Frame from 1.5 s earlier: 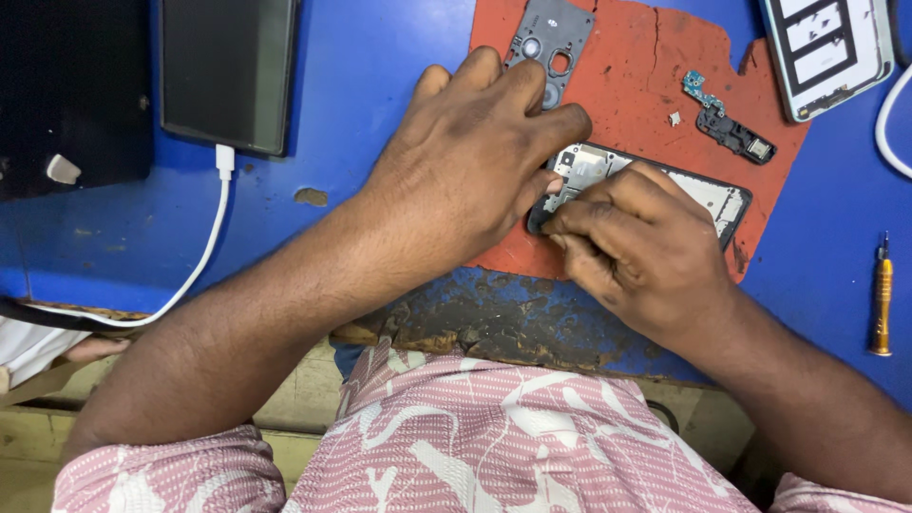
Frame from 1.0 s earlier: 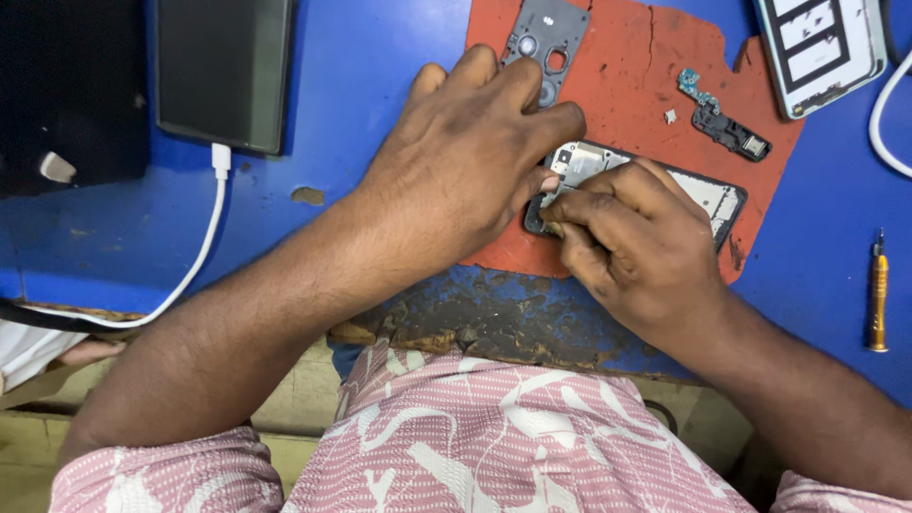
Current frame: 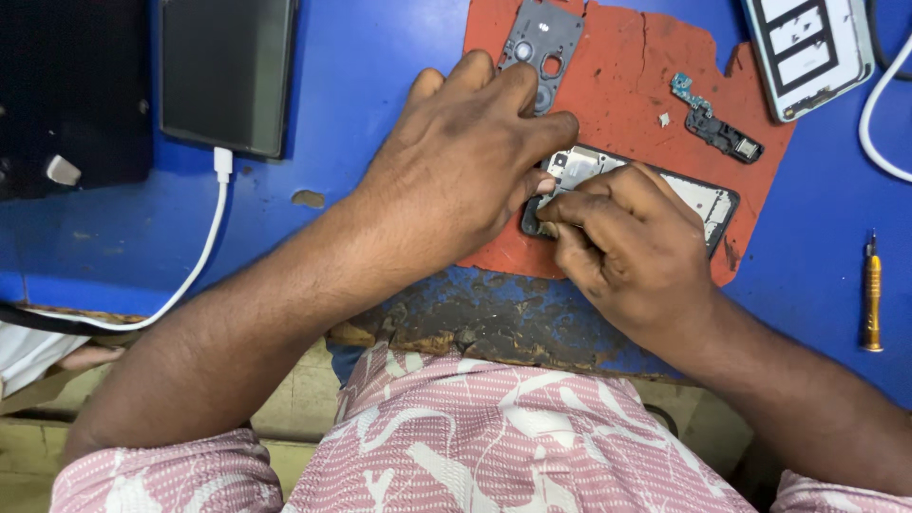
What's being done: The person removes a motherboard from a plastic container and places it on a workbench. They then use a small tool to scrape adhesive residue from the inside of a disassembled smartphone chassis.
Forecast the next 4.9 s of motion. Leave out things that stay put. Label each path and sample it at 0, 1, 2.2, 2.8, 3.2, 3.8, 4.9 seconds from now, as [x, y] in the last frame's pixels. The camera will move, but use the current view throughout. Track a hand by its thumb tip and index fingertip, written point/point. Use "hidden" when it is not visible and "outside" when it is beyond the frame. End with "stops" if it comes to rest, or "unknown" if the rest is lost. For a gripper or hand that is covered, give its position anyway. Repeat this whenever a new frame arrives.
thin metal scraping tool: hidden hidden hidden [590, 214] [556, 221] hidden [654, 165]
left hand: [537, 176]/[567, 137] [537, 174]/[570, 136] [540, 179]/[570, 140] [540, 187]/[568, 138] [523, 250]/[579, 135] [519, 249]/[572, 145] [533, 253]/[586, 223]
right hand: [555, 228]/[555, 210] [544, 237]/[549, 221] [554, 242]/[544, 216] [604, 228]/[597, 205] [590, 231]/[575, 208] [660, 291]/[632, 250] [670, 174]/[672, 153]

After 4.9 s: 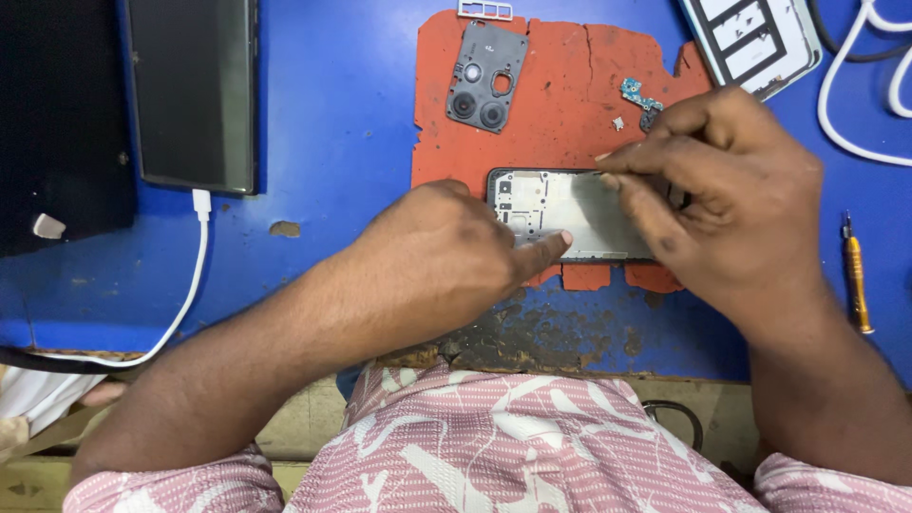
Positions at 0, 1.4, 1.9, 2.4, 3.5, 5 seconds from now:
smartphone chassis with silver inner plate: [587, 215] [591, 216] [591, 217] [592, 218] [578, 192] [584, 192]
thin metal scraping tool: [601, 172] [546, 191] [551, 197] [659, 130] [566, 189] [566, 191]
left hand: [501, 265]/[550, 232] [501, 271]/[507, 260] [496, 270]/[501, 265] [516, 287]/[526, 164] [532, 291]/[493, 183] [544, 293]/[508, 207]
right hand: [619, 180]/[614, 160] [525, 190]/[541, 182] [533, 194]/[548, 190] [684, 138]/[693, 142] [585, 190]/[597, 181] [574, 187]/[591, 188]

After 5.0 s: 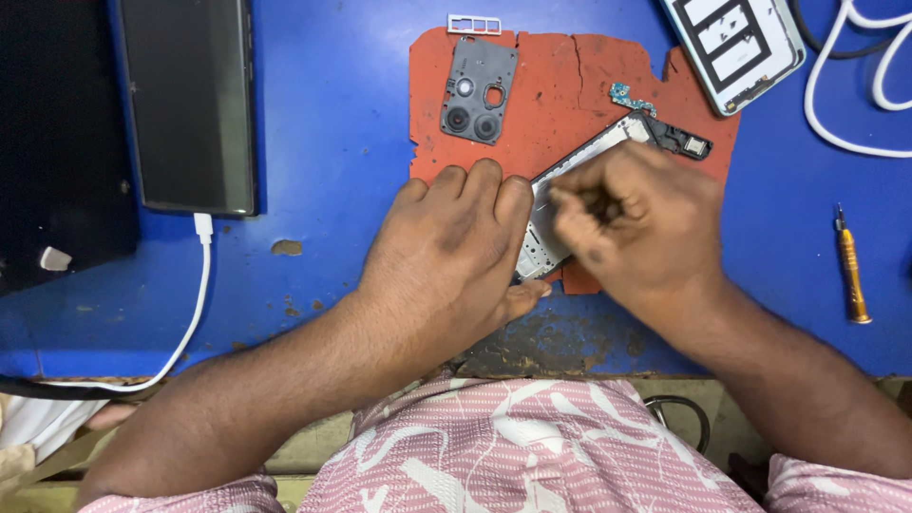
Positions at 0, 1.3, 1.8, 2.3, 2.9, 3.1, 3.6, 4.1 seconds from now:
smartphone chassis with silver inner plate: [567, 202] [577, 202] [583, 203] [591, 199] [620, 252] [632, 305] [602, 261] [608, 149]
thin metal scraping tool: [550, 202] [612, 141] [650, 120] [898, 147] hidden hidden hidden hidden
left hand: [535, 303]/[493, 221] [543, 299]/[502, 225] [547, 304]/[502, 216] [532, 275]/[531, 136] [577, 366]/[574, 214] [582, 421]/[606, 337] [518, 322]/[537, 258] [461, 188]/[474, 144]
right hand: [557, 197]/[573, 198] [623, 148]/[636, 142] [667, 122]/[682, 124] [878, 157]/[895, 145] [640, 316]/[690, 138] [650, 315]/[686, 196] [628, 279]/[672, 200] [632, 224]/[658, 95]

